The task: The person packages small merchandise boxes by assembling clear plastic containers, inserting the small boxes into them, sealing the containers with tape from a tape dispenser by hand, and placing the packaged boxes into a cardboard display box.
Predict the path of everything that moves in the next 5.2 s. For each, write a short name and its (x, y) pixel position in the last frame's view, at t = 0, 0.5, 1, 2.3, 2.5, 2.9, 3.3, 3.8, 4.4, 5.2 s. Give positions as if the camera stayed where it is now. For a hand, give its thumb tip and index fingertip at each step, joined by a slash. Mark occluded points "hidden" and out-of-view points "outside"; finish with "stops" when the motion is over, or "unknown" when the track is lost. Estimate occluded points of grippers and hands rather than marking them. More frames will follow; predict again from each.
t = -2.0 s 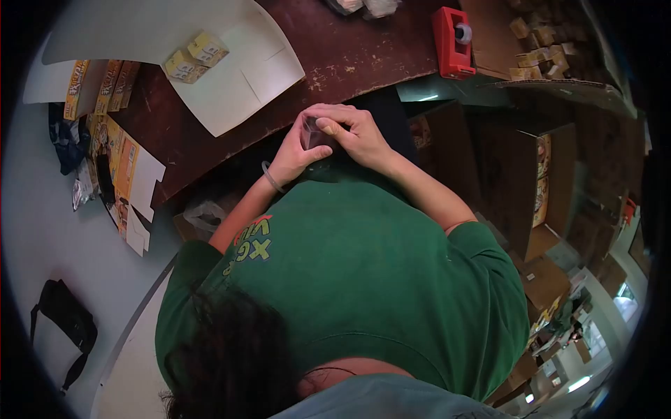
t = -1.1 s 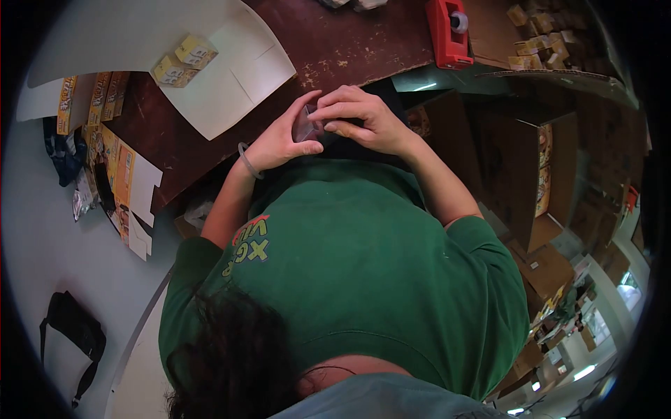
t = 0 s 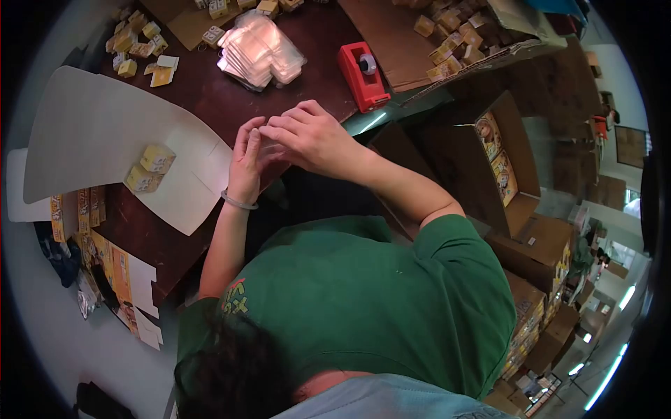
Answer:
clear plastic container: (272, 155) (270, 160) (231, 103) (273, 149) (292, 138) (283, 127) (283, 131) (282, 141) (285, 151) (285, 153)
small yellow printed box: hidden hidden outside (247, 160) (270, 157) (282, 129) (281, 132) (280, 142) (283, 153) (283, 153)
small yellow and white box: hidden hidden hidden hidden hidden hidden (291, 16) (289, 86) (270, 117) (265, 120)
left hand: (253, 129)/(263, 118) (240, 135)/(260, 139) (201, 113)/(217, 102) (226, 151)/(235, 127) (258, 150)/(266, 129) (292, 144)/(271, 125) (288, 147)/(266, 127) (287, 157)/(269, 134) (287, 167)/(270, 143) (288, 169)/(273, 143)
right hand: (281, 156)/(268, 133) outside outside (285, 170)/(267, 159) (298, 162)/(283, 156) (293, 6)/outside (307, 8)/(286, 14) (287, 84)/(273, 75) (292, 124)/(271, 100) (274, 128)/(259, 104)

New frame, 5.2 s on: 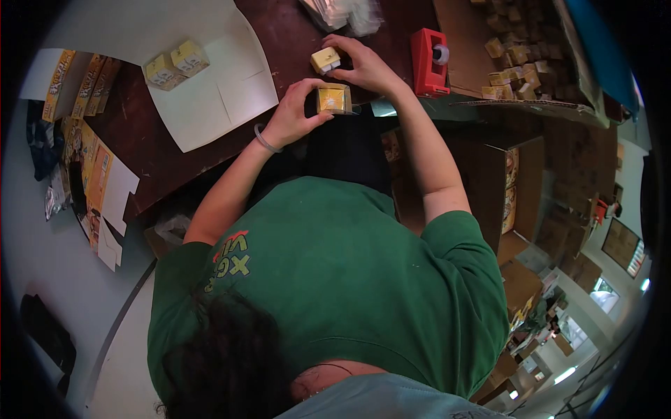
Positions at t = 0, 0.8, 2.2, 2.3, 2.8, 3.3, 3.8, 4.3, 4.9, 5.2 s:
clear plastic container: (333, 100) (334, 101) (340, 97) (339, 98) (333, 96) (330, 109) (332, 95) (369, 65) (418, 79) (405, 79)
small yellow and white box: (325, 60) (339, 67) (335, 95) (334, 95) (332, 92) (330, 108) (332, 94) (369, 65) (418, 79) (406, 79)
left hand: (330, 116)/(325, 84) (329, 117)/(325, 85) (329, 114)/(323, 82) (331, 115)/(323, 82) (339, 95)/(347, 75) (334, 127)/(334, 87) (343, 109)/(328, 73) (371, 76)/(381, 45) (423, 89)/(427, 73) (411, 88)/(414, 68)
right hand: (331, 71)/(326, 43) (343, 81)/(342, 59) (352, 96)/(345, 81) (354, 89)/(347, 79) (339, 119)/(337, 104) (331, 100)/(328, 92) (327, 93)/(351, 75) (375, 84)/(375, 61) (442, 82)/(444, 81) (426, 71)/(427, 69)

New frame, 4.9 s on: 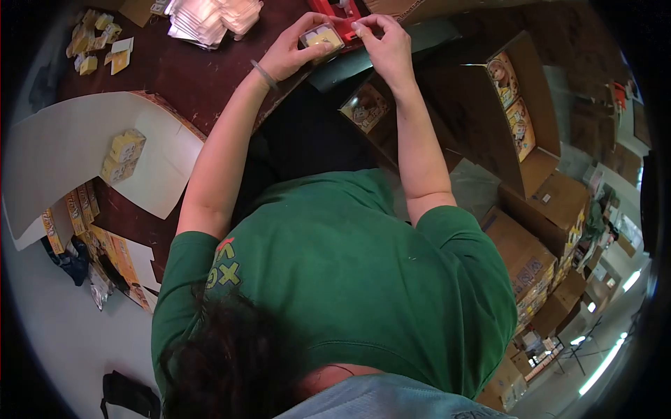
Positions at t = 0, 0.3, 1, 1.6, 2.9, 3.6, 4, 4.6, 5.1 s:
clear plastic container: (321, 40) (305, 49) (300, 43) (287, 51) (302, 46) (283, 46) (272, 65) (131, 127) (131, 129)
small yellow printed box: hidden hidden hidden hidden hidden hidden (282, 73) (138, 129) (139, 131)
small yellow and white box: (321, 39) (305, 48) (300, 43) (286, 50) (301, 45) (282, 44) (262, 56) (123, 127) (124, 130)
left hand: (330, 48)/(331, 25) (315, 55)/(312, 30) (309, 49)/(308, 24) (286, 50)/(296, 29) (305, 40)/(317, 28) (280, 43)/(288, 29) (245, 41)/(261, 37) (197, 177)/(190, 174) (173, 150)/(164, 120)
right hand: (355, 24)/(361, 21) (331, 22)/(335, 18) (330, 21)/(334, 21) (298, 61)/(297, 55) (332, 40)/(328, 40) (285, 58)/(295, 43) (280, 99)/(263, 76) (128, 117)/(112, 113) (169, 37)/(171, 40)

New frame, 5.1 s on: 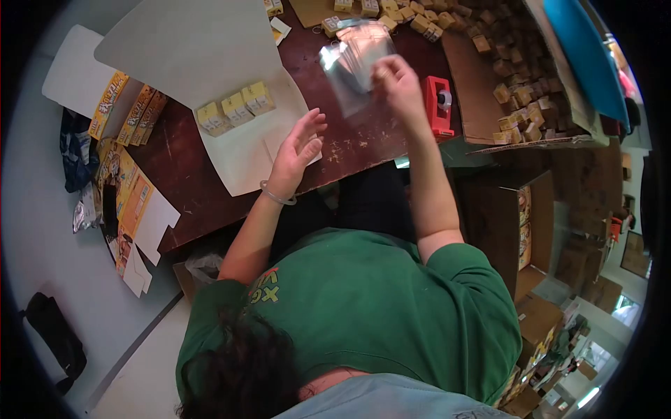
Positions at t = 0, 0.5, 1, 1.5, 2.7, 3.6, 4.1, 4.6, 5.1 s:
clear plastic container: (348, 79) (328, 201) (331, 194) (318, 218) (320, 229) (341, 224) hidden hidden hidden
left hand: (325, 144)/(320, 116) (323, 202)/(350, 190) (332, 208)/(344, 192) (322, 212)/(337, 201) (331, 238)/(321, 199) (332, 216)/(338, 188) (396, 354)/(426, 348) (408, 368)/(434, 373) (388, 378)/(411, 388)
right hand: (375, 66)/(372, 68) (346, 188)/(344, 189) (337, 213)/(328, 192) (331, 235)/(331, 231) (330, 235)/(325, 228) (343, 229)/(339, 218) (358, 208)/(358, 189) (354, 213)/(353, 195) (350, 212)/(349, 194)

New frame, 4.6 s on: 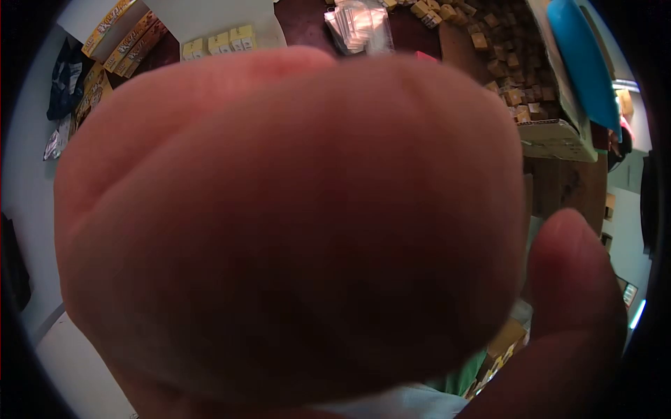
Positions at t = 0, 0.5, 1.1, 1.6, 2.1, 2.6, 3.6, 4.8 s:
clear plastic container: hidden hidden (314, 152) (342, 108) (351, 127) (326, 90) (326, 108) (305, 94)
small yellow printed box: hidden hidden hidden hidden hidden (460, 19) (336, 47) (348, 82)
left hand: (342, 307)/(386, 317) (310, 320)/(345, 340) (234, 236)/(231, 249) (323, 89)/(336, 86) (328, 107)/(341, 109) (292, 76)/(306, 75) (320, 54)/(330, 57) (258, 68)/(283, 63)
right hand: (315, 158)/(316, 139) (311, 156)/(312, 137) (317, 148)/(324, 121) (335, 110)/(347, 83) (414, 11)/(418, 4) (456, 21)/(468, 19) (335, 65)/(340, 27) (342, 106)/(362, 69)

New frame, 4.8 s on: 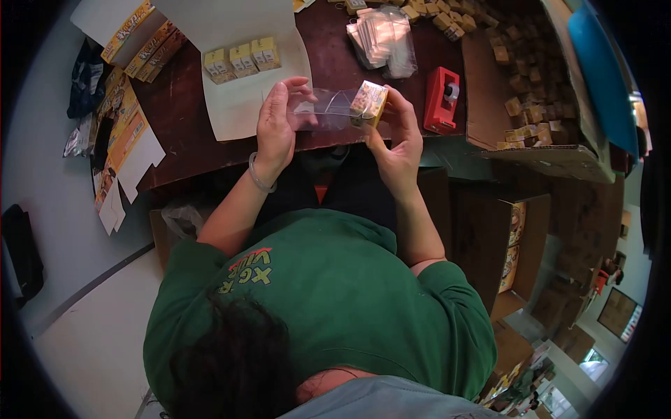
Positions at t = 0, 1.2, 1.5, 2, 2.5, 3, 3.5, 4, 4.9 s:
clear plastic container: (325, 113) (324, 115) (346, 130) (368, 108) (365, 114) (364, 115) (353, 133) (354, 131) (355, 127)
small yellow printed box: (368, 103) (313, 113) (312, 127) (361, 108) (361, 113) (359, 115) (348, 133) (349, 131) (347, 127)
small yellow and white box: outside outside outside outside outside (368, 60) (367, 96) (370, 97) (362, 116)
left hand: (278, 85)/(303, 80) (275, 93)/(295, 88) (306, 116)/(323, 97) (367, 123)/(356, 96) (360, 129)/(354, 98) (361, 130)/(354, 102) (350, 149)/(345, 119) (349, 148)/(346, 118) (355, 141)/(348, 111)
right hand: (362, 128)/(383, 89) (336, 137)/(333, 123) (330, 160)/(325, 132) (420, 25)/(414, 11) outside (371, 48)/(367, 55) (366, 102)/(373, 78) (367, 107)/(372, 79) (363, 125)/(350, 94)

